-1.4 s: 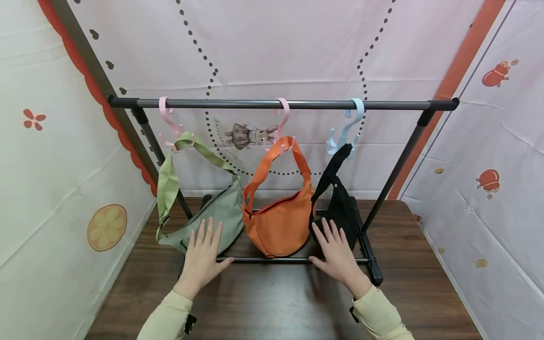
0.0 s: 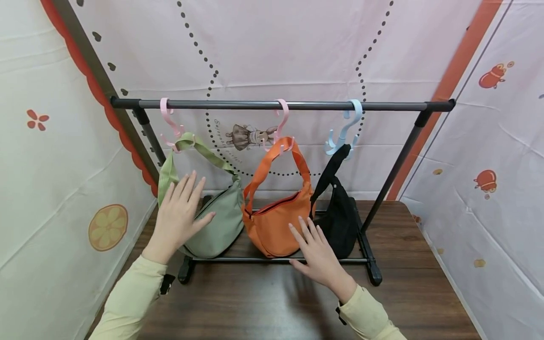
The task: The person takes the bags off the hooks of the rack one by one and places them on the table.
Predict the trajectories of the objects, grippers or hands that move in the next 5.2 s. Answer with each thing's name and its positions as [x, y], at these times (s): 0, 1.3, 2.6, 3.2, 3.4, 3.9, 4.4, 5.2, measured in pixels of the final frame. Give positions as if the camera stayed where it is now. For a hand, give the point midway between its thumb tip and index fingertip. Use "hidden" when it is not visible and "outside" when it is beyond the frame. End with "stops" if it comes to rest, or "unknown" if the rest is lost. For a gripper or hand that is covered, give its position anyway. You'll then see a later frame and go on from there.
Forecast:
left hand: [204, 196] [173, 125] [164, 103] stops

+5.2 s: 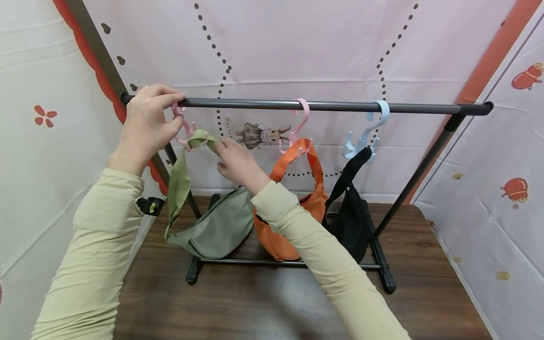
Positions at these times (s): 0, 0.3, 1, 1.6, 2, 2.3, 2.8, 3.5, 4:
right hand: [214, 155] [213, 145] [202, 144] [201, 144] [208, 134] [210, 126] [201, 126] [194, 117] [198, 113]

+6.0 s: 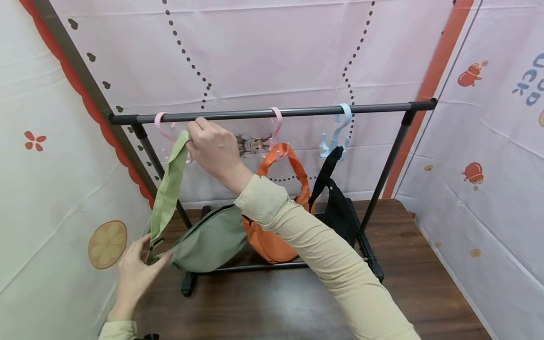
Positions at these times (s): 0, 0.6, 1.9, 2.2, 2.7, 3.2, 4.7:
green shoulder bag: [209, 240] [208, 240] [182, 257] [178, 264] [179, 267] [173, 268] [144, 271]
left hand: [156, 244] [167, 262] [136, 275] [131, 283] [128, 292] [121, 294] [64, 306]
right hand: [192, 136] [192, 136] [197, 142] [198, 153] [197, 178] [196, 192] [211, 238]

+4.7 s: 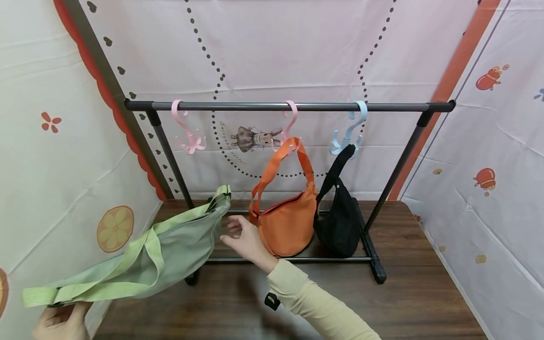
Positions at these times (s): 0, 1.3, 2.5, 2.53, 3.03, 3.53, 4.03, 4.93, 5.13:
green shoulder bag: [153, 257] hidden [188, 285] [187, 286] [189, 284] [196, 283] [200, 285] [217, 289] [217, 289]
left hand: [77, 286] [105, 285] [122, 270] [122, 270] [128, 274] unknown
right hand: [220, 228] [223, 261] [221, 280] [221, 281] [224, 279] [227, 279] [228, 280] [233, 272] [236, 265]

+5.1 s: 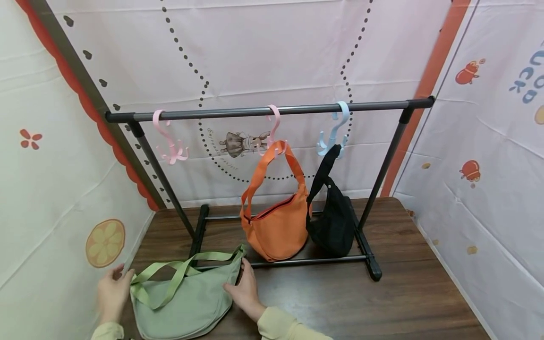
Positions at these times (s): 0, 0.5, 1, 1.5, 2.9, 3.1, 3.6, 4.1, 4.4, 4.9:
left hand: [120, 269] [149, 219] [185, 143] [239, 108] [271, 113] [269, 113] stops
right hand: [230, 272] [224, 260] [222, 236] [235, 221] [265, 188] [279, 172] [283, 140] [275, 145] [276, 148] [277, 142]

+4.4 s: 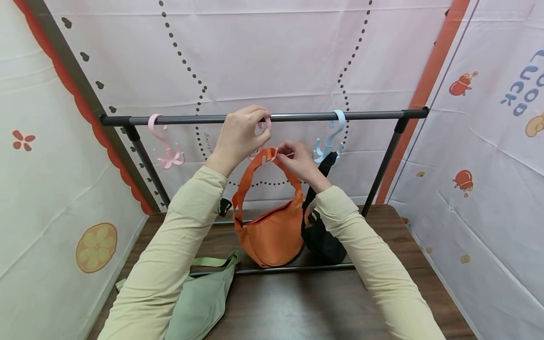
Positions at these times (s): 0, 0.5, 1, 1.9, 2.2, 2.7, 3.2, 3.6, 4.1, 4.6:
orange shoulder bag: [270, 235] [269, 238] [266, 247] [266, 265] [265, 272] [258, 280] [262, 258] [255, 267] [242, 279] [228, 293]
left hand: [265, 120] [264, 121] [263, 121] [250, 163] [238, 213] [239, 250] [231, 250] [212, 253] [198, 260] [198, 263]
right hand: [273, 153] [274, 148] [275, 137] [278, 130] [281, 127] [278, 131] [278, 136] [289, 143] [292, 165] [279, 194]

